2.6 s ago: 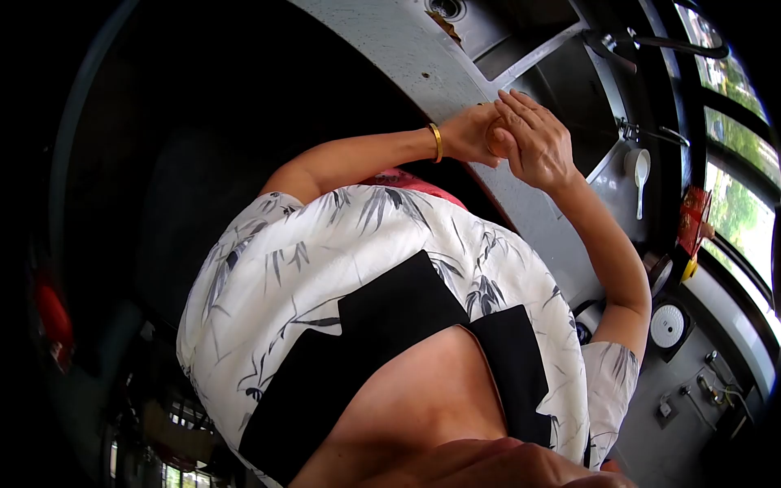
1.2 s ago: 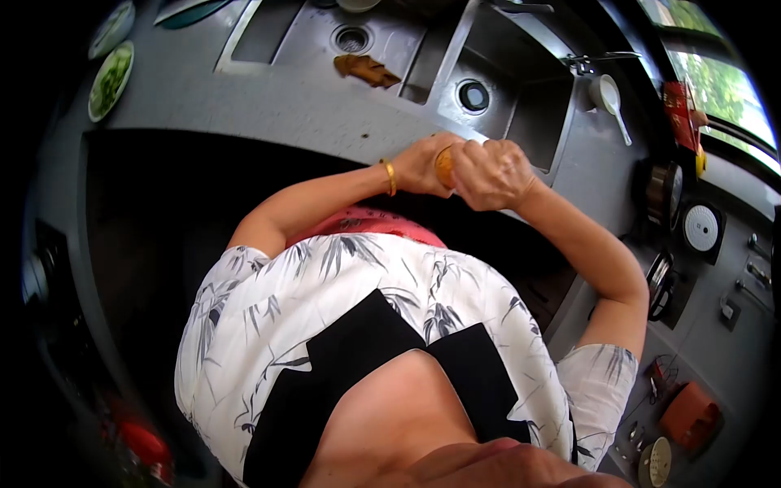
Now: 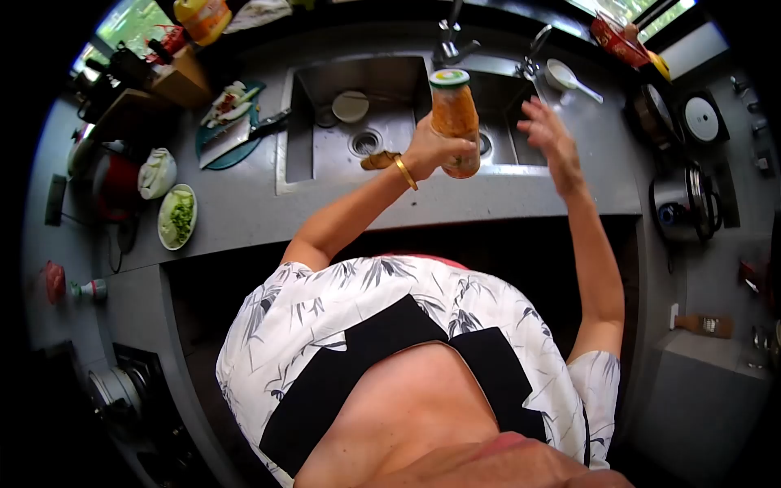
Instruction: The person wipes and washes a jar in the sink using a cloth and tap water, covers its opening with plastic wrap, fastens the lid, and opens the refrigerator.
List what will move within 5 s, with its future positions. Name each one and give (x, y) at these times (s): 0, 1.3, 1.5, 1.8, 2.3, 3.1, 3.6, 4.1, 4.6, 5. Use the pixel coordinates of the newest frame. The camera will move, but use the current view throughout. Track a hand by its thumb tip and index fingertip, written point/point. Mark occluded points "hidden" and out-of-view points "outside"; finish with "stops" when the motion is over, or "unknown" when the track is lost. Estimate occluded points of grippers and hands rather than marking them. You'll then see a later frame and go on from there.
glass jar of orange sauce with green lid: (455, 124) (441, 38) (421, 39) (503, 58) (618, 91) (685, 294) (686, 446) outside outside outside
left hand: (471, 146)/(467, 120) (496, 46)/(422, 17) (467, 91)/(412, 57) (398, 105)/(410, 84) (449, 90)/(446, 77) (693, 336)/(702, 288) (702, 462)/(704, 455) outside outside outside
right hand: (524, 132)/(529, 99) (421, 108)/(437, 59) (420, 117)/(424, 68) (506, 128)/(463, 81) (617, 145)/(570, 87) (664, 324)/(663, 278) (640, 461)/(641, 447) outside outside outside

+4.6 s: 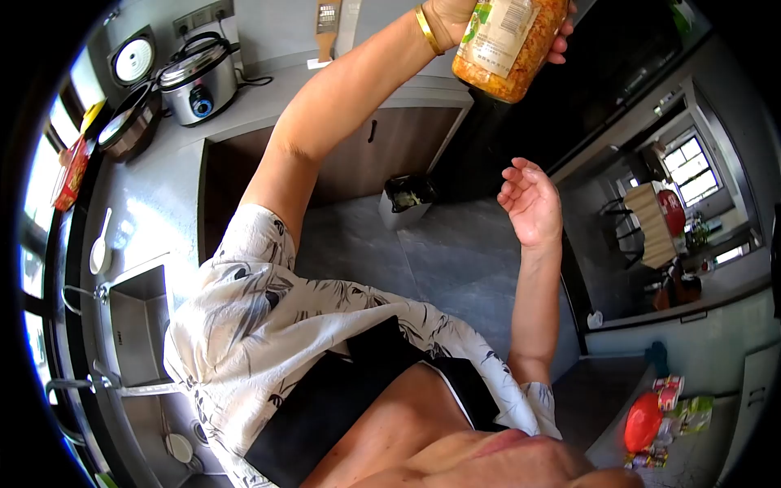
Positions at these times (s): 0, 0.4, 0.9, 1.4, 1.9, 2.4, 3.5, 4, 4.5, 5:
glass jar of orange sauce with green lid: (512, 39) (514, 50) (518, 72) (531, 92) (566, 113) (587, 121) (561, 120) (535, 108) (528, 105) (489, 65)
left hand: outside/(568, 3) outside/(576, 20) outside/(592, 34) (507, 9)/(603, 49) (546, 34)/(633, 80) (565, 64)/(644, 109) (587, 85)/(611, 97) (579, 105)/(576, 99) (569, 105)/(566, 99) (536, 61)/(540, 58)
right hand: (525, 167)/(513, 159) (538, 161)/(528, 154) (561, 96)/(554, 66) (585, 116)/(571, 93) (609, 134)/(608, 131) (621, 154)/(614, 160) (571, 233)/(584, 221) (566, 237)/(573, 225) (559, 236)/(561, 228) (549, 233)/(564, 216)

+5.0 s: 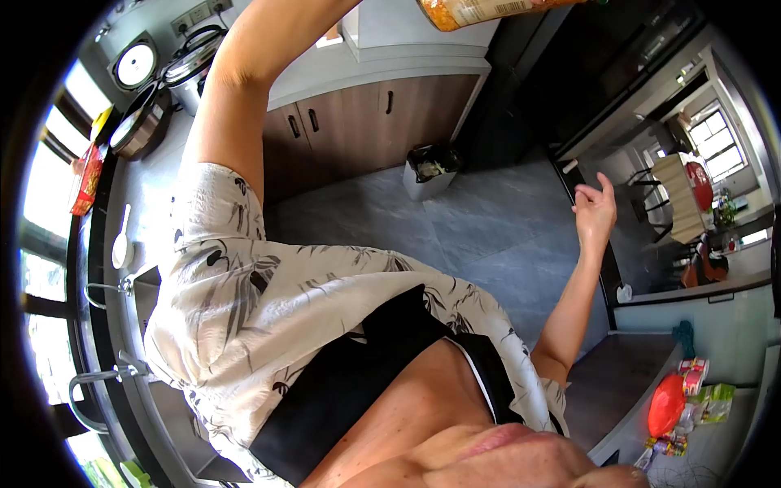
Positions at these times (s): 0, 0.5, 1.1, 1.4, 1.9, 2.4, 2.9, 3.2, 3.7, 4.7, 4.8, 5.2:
glass jar of orange sauce with green lid: (488, 9) (471, 1) (505, 28) (514, 56) (537, 113) (613, 164) (644, 194) (638, 183) (609, 117) (550, 10) (549, 18) (553, 46)
black refrigerator door: (616, 79) (616, 79) (616, 79) (616, 79) (616, 79) (616, 79) (616, 79) (616, 79) (616, 79) (615, 29) (615, 34) (619, 47)
left hand: outside outside (549, 24)/(529, 4) (541, 71)/(522, 37) (551, 123)/(562, 101) (612, 168)/(635, 155) (643, 199)/(659, 192) (635, 202)/(643, 177) (605, 126)/(609, 106) (553, 10)/(556, 8) (551, 19)/(555, 18) (556, 49)/(558, 43)
right hand: (579, 193)/(595, 175) (546, 165)/(562, 138) (554, 177)/(563, 156) (614, 262)/(611, 237) (539, 246)/(543, 235) (584, 248)/(587, 237) (616, 240)/(636, 216) (609, 206)/(613, 192) (598, 192)/(599, 187) (586, 57)/(585, 54) (585, 65)/(585, 62) (591, 78)/(592, 77)

